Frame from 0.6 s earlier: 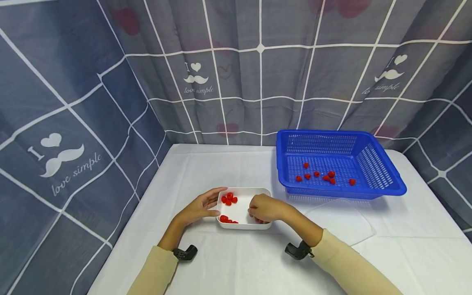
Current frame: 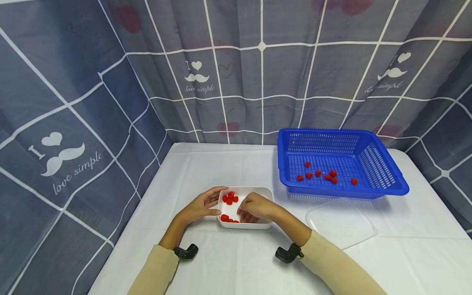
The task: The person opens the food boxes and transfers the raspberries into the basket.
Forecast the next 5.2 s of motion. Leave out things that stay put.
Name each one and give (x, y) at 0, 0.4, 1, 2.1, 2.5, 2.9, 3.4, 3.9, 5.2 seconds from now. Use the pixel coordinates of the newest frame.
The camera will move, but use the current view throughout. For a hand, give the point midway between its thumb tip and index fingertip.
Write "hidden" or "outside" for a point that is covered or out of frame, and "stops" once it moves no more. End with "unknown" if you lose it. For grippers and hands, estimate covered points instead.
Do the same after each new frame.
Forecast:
red raspberry: (236, 221) (236, 221) (236, 221) (232, 210) (233, 210) (232, 208) (235, 206) (239, 199) (264, 177)
right hand: (238, 214) (232, 211) (233, 208) (232, 215) (231, 216) (231, 215) (234, 212) (237, 205) (259, 183)

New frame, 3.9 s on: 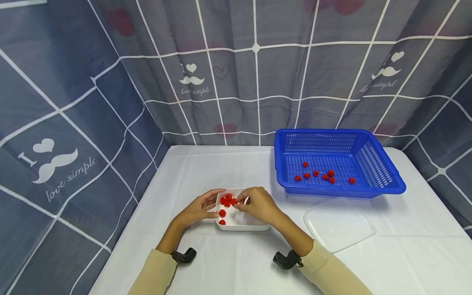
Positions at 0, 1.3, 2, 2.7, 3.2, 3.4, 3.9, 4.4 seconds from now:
red raspberry: (234, 202) (256, 179) (274, 166) (297, 154) (319, 154) (327, 155) (337, 160) (340, 167)
right hand: (234, 207) (256, 185) (275, 169) (298, 157) (321, 157) (329, 157) (340, 162) (345, 170)

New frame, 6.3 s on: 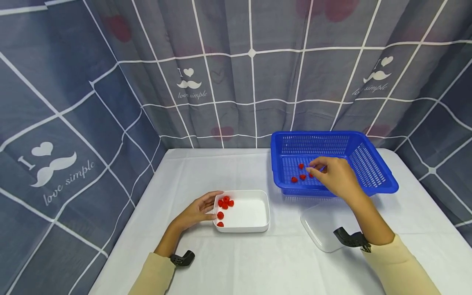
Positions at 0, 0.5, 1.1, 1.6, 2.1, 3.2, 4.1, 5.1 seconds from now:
red raspberry: (221, 216) (221, 216) (221, 216) (221, 216) (221, 216) (220, 216) (226, 213) (236, 195)
right hand: (309, 169) (276, 187) (239, 207) (230, 214) (224, 218) (219, 219) (224, 216) (235, 200)

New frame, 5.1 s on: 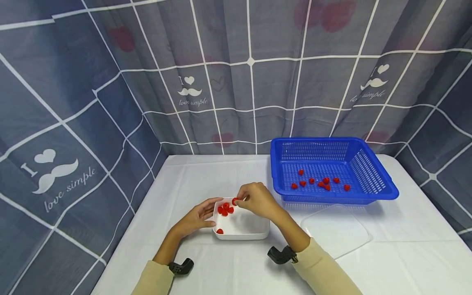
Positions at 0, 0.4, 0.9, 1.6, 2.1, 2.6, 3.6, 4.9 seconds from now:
red raspberry: (235, 201) (241, 192) (255, 180) (271, 171) (290, 166) (305, 165) (316, 171) (317, 175)
right hand: (234, 205) (240, 196) (256, 183) (270, 171) (289, 167) (305, 166) (319, 171) (318, 169)

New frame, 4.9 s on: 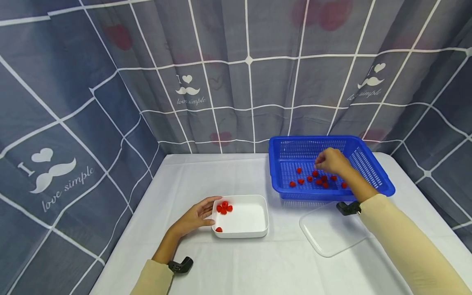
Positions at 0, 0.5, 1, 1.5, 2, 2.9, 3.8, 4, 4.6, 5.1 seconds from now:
red raspberry: (219, 229) (219, 229) (219, 229) (219, 229) (219, 229) (219, 229) (218, 229) (219, 227) (223, 221) (229, 219)
right hand: (316, 167) (304, 164) (285, 174) (262, 197) (242, 215) (220, 226) (218, 233) (218, 232) (223, 224) (227, 224)

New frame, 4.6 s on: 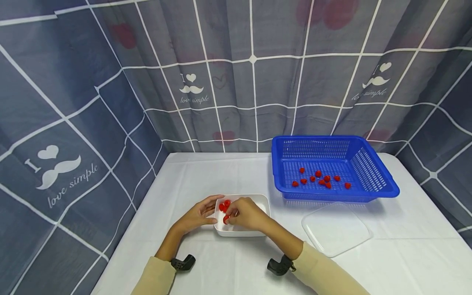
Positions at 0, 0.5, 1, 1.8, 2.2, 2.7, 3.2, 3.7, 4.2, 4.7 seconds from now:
red raspberry: (226, 220) (231, 218) (237, 214) (243, 206) (250, 197) (260, 187) (273, 177) (284, 173) (300, 166) (318, 162)
right hand: (225, 223) (230, 223) (234, 219) (241, 209) (247, 201) (258, 191) (272, 181) (284, 175) (300, 168) (319, 164)

